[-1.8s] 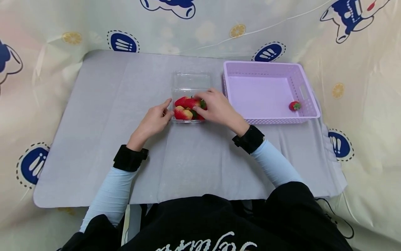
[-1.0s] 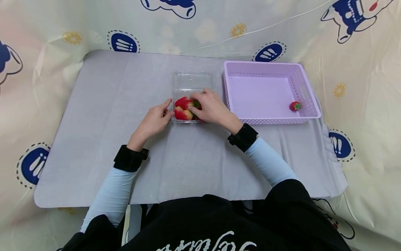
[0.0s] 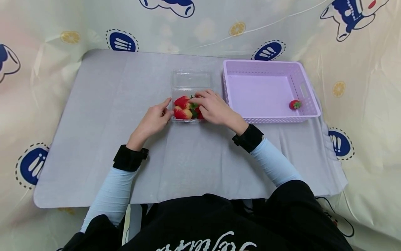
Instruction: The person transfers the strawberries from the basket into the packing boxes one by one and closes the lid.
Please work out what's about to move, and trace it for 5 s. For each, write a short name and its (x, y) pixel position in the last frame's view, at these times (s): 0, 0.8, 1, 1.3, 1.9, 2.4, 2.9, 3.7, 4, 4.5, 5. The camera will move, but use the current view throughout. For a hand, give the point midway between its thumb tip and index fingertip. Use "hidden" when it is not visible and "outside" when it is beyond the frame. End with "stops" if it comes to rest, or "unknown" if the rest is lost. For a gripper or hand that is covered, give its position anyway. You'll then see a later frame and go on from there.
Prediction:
small red strawberry: (294, 105) (294, 105) (294, 105) (294, 105) hidden hidden hidden (286, 101) (285, 101) (279, 105) (279, 105)
right hand: (188, 104) (202, 99) (211, 98) (232, 92) (271, 94) (290, 104) (289, 108) (284, 104) (280, 104) (275, 104) (274, 105)

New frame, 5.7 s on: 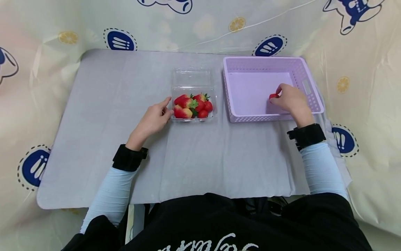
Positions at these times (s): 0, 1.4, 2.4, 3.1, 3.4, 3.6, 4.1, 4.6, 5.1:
small red strawberry: (274, 98) (244, 83) (214, 94) (207, 96) (205, 96) (205, 97) (204, 97) (200, 99) (200, 99)
right hand: (268, 97) (240, 83) (208, 95) (201, 97) (199, 97) (200, 97) (205, 100) stops

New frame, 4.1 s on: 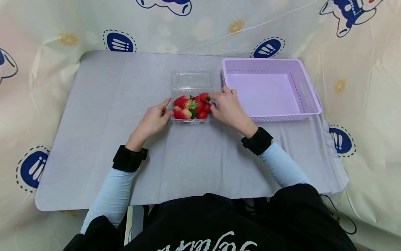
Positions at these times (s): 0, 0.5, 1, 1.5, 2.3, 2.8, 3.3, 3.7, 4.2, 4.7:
left hand: (165, 105) (164, 105) (159, 107) (152, 103) (157, 90) (158, 89) (152, 84) (154, 87) (154, 91) (150, 93)
right hand: (205, 100) (205, 99) (202, 100) (205, 95) (200, 90) (200, 93) (202, 91) (204, 88) (209, 76) (204, 89)

